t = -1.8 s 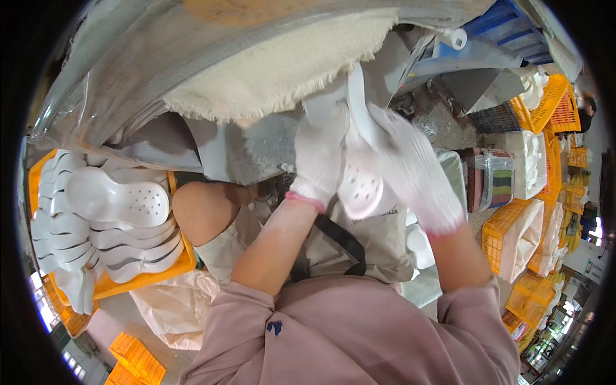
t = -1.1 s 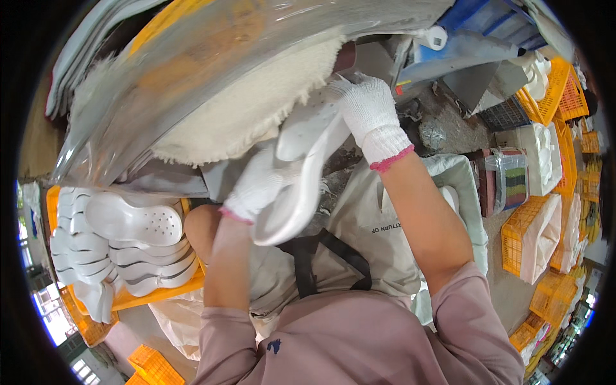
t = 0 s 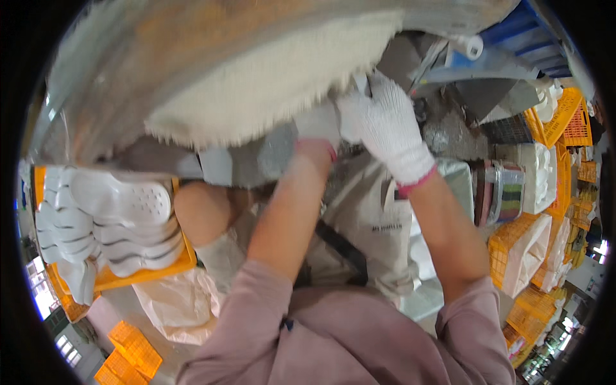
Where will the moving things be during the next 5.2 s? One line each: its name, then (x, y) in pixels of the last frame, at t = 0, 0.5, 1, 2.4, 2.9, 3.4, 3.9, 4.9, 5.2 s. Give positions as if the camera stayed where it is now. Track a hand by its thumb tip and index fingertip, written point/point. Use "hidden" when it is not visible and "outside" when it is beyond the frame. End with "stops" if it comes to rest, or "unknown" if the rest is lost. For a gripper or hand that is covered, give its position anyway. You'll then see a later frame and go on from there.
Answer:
white perforated shoe sole: (354, 104) (304, 174) (297, 127) (293, 135) (316, 190) (333, 197) (395, 171) hidden hidden
white perforated shoe sole: (120, 199) (120, 199) (120, 199) (120, 199) (120, 199) (120, 199) (120, 199) (368, 203) (406, 169)
left hand: (330, 96)/(324, 85) (260, 117)/(303, 108) (283, 112)/(300, 101) (280, 111)/(293, 102) (295, 120)/(305, 117) (270, 121)/(300, 110) (233, 165)/(229, 152) (337, 147)/(341, 134) (348, 100)/(358, 91)
right hand: (340, 112)/(350, 87) (318, 212)/(307, 190) (282, 150)/(298, 133) (279, 166)/(290, 136) (279, 207)/(297, 177) (361, 258)/(367, 223) (412, 234)/(424, 211) (409, 255)/(428, 227) (404, 237)/(438, 202)

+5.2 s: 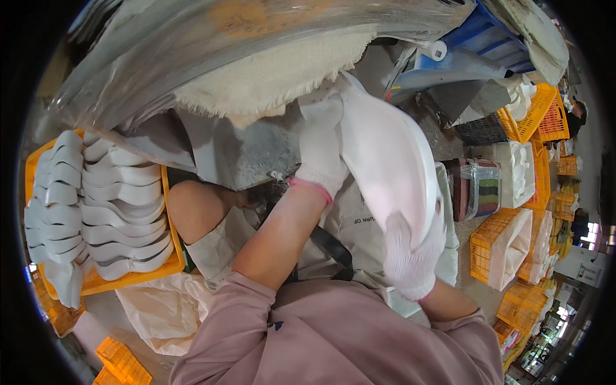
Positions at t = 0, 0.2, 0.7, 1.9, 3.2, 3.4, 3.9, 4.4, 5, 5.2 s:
white perforated shoe sole: (385, 159) (369, 129) (301, 122) (296, 131) (315, 163) (296, 144) (305, 157) (305, 163) (299, 142) (294, 137)
left hand: (332, 102)/(340, 95) (329, 92)/(334, 86) (278, 129)/(256, 126) (287, 128)/(271, 128) (269, 134)/(311, 134) (248, 110)/(282, 106) (287, 120)/(297, 114) (264, 119)/(295, 114) (271, 111)/(292, 107) (263, 109)/(293, 106)
right hand: (388, 217)/(416, 185) (379, 166)/(396, 132) (345, 94)/(343, 97) (335, 92)/(348, 87) (338, 220)/(319, 192) (290, 180)/(288, 153) (274, 168)/(282, 151) (283, 224)/(292, 182) (271, 172)/(283, 139) (269, 164)/(283, 135)

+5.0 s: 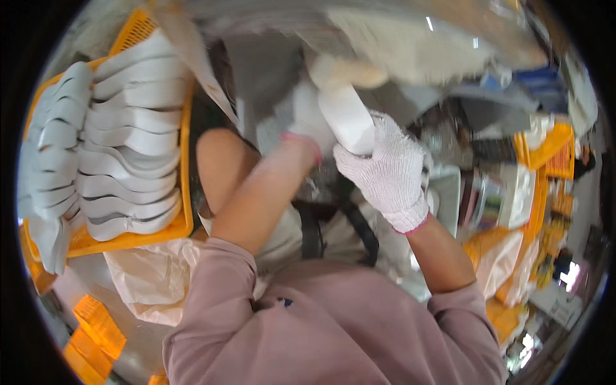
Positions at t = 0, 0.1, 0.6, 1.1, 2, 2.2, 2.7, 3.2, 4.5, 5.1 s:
white perforated shoe sole: (346, 117) (343, 110) (345, 117) (375, 151) hidden hidden hidden hidden hidden hidden
white perforated shoe sole: hidden hidden hidden hidden hidden hidden (133, 133) (127, 106) (412, 187) (417, 171)
white perforated shoe sole: (133, 52) (133, 52) (133, 52) (133, 52) (133, 52) (136, 47) (90, 122) hidden (155, 78) hidden
left hand: (330, 78)/(349, 80) (321, 74)/(353, 79) (310, 69)/(335, 68) (341, 87)/(339, 85) (155, 102)/(148, 106) (184, 18)/(170, 4) (92, 155)/(88, 141) unknown
right hand: (334, 142)/(353, 110) (333, 133)/(353, 106) (338, 165)/(344, 148) (410, 209)/(403, 194) (405, 212)/(406, 198) (402, 213)/(406, 199) (366, 204)/(365, 184) (164, 137)/(160, 110) (456, 219)/(461, 204) (460, 203)/(461, 191)

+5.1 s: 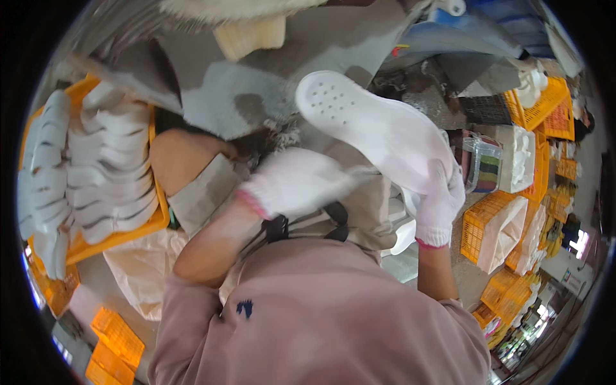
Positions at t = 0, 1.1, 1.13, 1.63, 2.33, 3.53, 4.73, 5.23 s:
white perforated shoe sole: (377, 130) (329, 49) (322, 49) (375, 89) (380, 71) (345, 62) (290, 122) (287, 110)
left hand: (357, 208)/(339, 198) (304, 41)/(296, 42) (294, 50)/(276, 51) (351, 51)/(356, 56) (338, 48)/(345, 51) (320, 49)/(319, 38) (268, 48)/(296, 47) (243, 56)/(303, 47)
right hand: (435, 161)/(437, 148) (364, 58)/(364, 48) (361, 54)/(361, 48) (370, 88)/(391, 64) (375, 96)/(412, 64) (338, 78)/(356, 39) (268, 130)/(274, 80) (283, 164)/(305, 128)

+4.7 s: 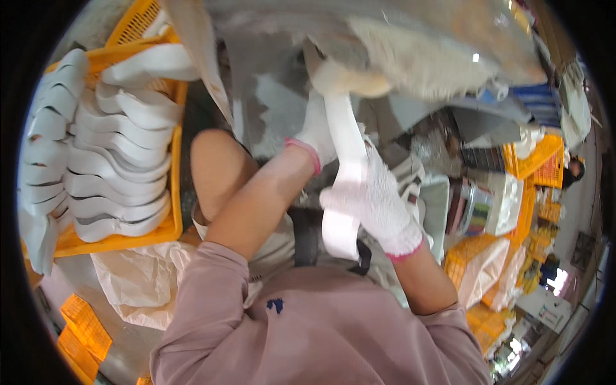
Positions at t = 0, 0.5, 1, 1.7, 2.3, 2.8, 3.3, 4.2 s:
white perforated shoe sole: (346, 164) (345, 151) (340, 126) (345, 128) (411, 198) hidden hidden hidden
white perforated shoe sole: (154, 64) (154, 64) (154, 64) (154, 64) (154, 64) (42, 129) (398, 187) (350, 103)
left hand: (330, 81)/(352, 86) (300, 80)/(358, 87) (327, 85)/(341, 87) (319, 78)/(346, 86) (251, 125)/(253, 120) (53, 107)/(63, 97) (369, 150)/(366, 141) (323, 103)/(295, 93)
right hand: (330, 169)/(340, 120) (334, 203)/(361, 173) (324, 145)/(348, 123) (344, 181)/(342, 160) (423, 246)/(424, 225) (390, 237)/(397, 215) (435, 236)/(438, 222) (413, 97)/(408, 96)

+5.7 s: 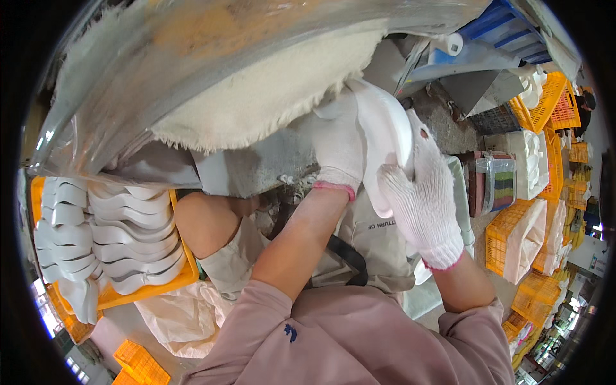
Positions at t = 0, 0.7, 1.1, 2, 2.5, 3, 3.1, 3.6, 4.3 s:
white perforated shoe sole: (383, 140) (331, 143) (293, 157) (309, 187) (295, 152) (276, 136) (310, 188) (318, 190) hidden
left hand: (346, 96)/(343, 96) (309, 122)/(315, 120) (259, 119)/(288, 114) (261, 118)/(294, 109) (265, 111)/(291, 99) (251, 131)/(279, 111) (265, 132)/(292, 117) (263, 134)/(296, 119) (160, 185)/(143, 168)
right hand: (385, 170)/(405, 124) (361, 193)/(348, 156) (302, 198)/(294, 168) (276, 209)/(284, 191) (274, 181)/(288, 150) (268, 161)/(283, 139) (269, 179)/(284, 159) (346, 256)/(344, 229) (445, 251)/(455, 232)

